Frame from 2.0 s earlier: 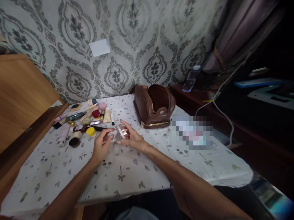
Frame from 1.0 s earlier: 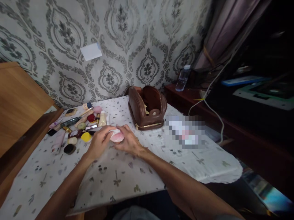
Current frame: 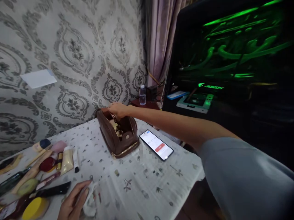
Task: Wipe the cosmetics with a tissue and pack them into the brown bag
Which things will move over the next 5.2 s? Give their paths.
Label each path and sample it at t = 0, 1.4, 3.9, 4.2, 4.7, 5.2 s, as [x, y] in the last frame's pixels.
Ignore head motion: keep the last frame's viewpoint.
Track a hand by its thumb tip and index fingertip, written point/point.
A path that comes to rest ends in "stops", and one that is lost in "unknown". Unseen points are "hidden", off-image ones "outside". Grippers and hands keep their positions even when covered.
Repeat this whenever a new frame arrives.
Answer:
right hand: [117, 118]/[111, 115] [113, 109]/[110, 110] unknown

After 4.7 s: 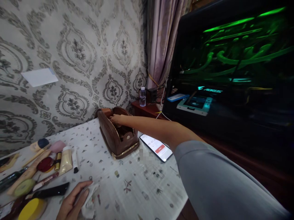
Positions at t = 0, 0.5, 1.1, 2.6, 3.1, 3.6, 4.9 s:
white tissue: [90, 200] [87, 204] [54, 212] hidden hidden hidden [90, 190]
cream jar with dark blue lid: [40, 144] [40, 144] [40, 144] hidden hidden [70, 174] [96, 166]
left hand: [88, 190]/[90, 183] [85, 190]/[90, 184] [46, 215]/[57, 202] unknown
right hand: [116, 125]/[109, 125] [113, 116]/[115, 117] [70, 192]/[79, 194] outside/[73, 216] outside/[74, 215] [62, 207]/[73, 170] [88, 177]/[86, 169]

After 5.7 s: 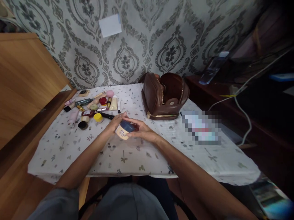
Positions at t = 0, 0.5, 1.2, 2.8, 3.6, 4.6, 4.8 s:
white tissue: [129, 124] [128, 125] [127, 129] hidden [131, 131] stops
cream jar with dark blue lid: [124, 129] [133, 117] [130, 120] hidden [161, 79] [160, 78] [161, 81]
left hand: [127, 112]/[127, 119] [126, 112]/[129, 111] [128, 115]/[131, 117] unknown
right hand: [127, 135]/[122, 118] [128, 123]/[135, 113] [132, 127]/[129, 114] unknown

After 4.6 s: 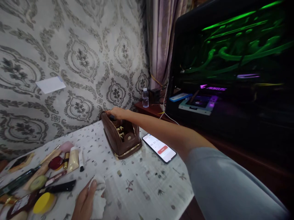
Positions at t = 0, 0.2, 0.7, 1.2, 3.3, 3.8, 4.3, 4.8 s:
white tissue: [99, 197] [98, 199] [93, 205] [90, 202] hidden [27, 158] [48, 169] [75, 207]
flat gold compact with black round label: [20, 162] [20, 162] [20, 162] [20, 162] [28, 158] [31, 148] [58, 152] [88, 196]
left hand: [94, 180]/[96, 182] [96, 180]/[99, 185] [94, 185]/[99, 185] [91, 188]/[93, 187] [34, 157]/[26, 160] [33, 145]/[33, 150] [59, 152]/[58, 152] [85, 209]/[86, 180]
right hand: [113, 116]/[109, 114] [111, 105]/[112, 108] [89, 198]/[98, 200] [82, 197]/[91, 204] unknown

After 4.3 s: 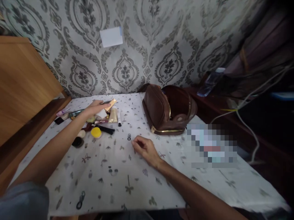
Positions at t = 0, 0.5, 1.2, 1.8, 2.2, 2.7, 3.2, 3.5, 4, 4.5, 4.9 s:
white tissue: [102, 114] [121, 148] [125, 139] [125, 135] [134, 136] [135, 154] [119, 140] [117, 153] [130, 158] [125, 142] [134, 153]
flat gold compact with black round label: [109, 105] [129, 146] [130, 145] [131, 146] [134, 148] [131, 142] stops
left hand: [111, 105]/[108, 105] [128, 153]/[129, 134] [121, 141]/[128, 136] [127, 135]/[129, 133] [131, 137]/[136, 135] [130, 153]/[139, 154] [117, 142]/[121, 139] [115, 154]/[119, 150] [126, 158]/[134, 158] [123, 143]/[129, 141] [128, 154]/[137, 152]
right hand: [131, 141]/[134, 147] [129, 154]/[130, 128] [132, 156]/[134, 125] [132, 155]/[137, 123] [132, 154]/[137, 123] [132, 154]/[137, 123] [131, 155]/[134, 125] stops

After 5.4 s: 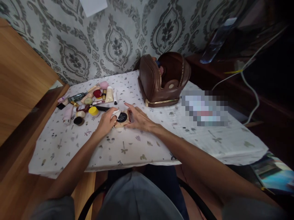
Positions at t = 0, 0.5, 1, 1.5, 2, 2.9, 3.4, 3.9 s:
white tissue: [116, 114] [112, 124] [113, 124] [111, 123] [111, 120] [120, 116] [117, 116] [112, 118]
flat gold compact with black round label: [122, 118] [118, 119] [118, 114] [119, 114] [123, 115] [128, 116] [128, 115] [123, 116]
left hand: [115, 116]/[120, 111] [112, 118]/[115, 114] [112, 114]/[111, 111] [110, 115]/[111, 109] [110, 119]/[113, 107] [118, 120]/[126, 108] [116, 119]/[122, 107] [111, 120]/[116, 106]
right hand: [126, 126]/[124, 103] [122, 117]/[123, 114] [123, 118]/[123, 112] [124, 116]/[124, 114] [126, 117]/[121, 112] [128, 120]/[130, 121] [125, 119]/[127, 118] [126, 122]/[122, 108]

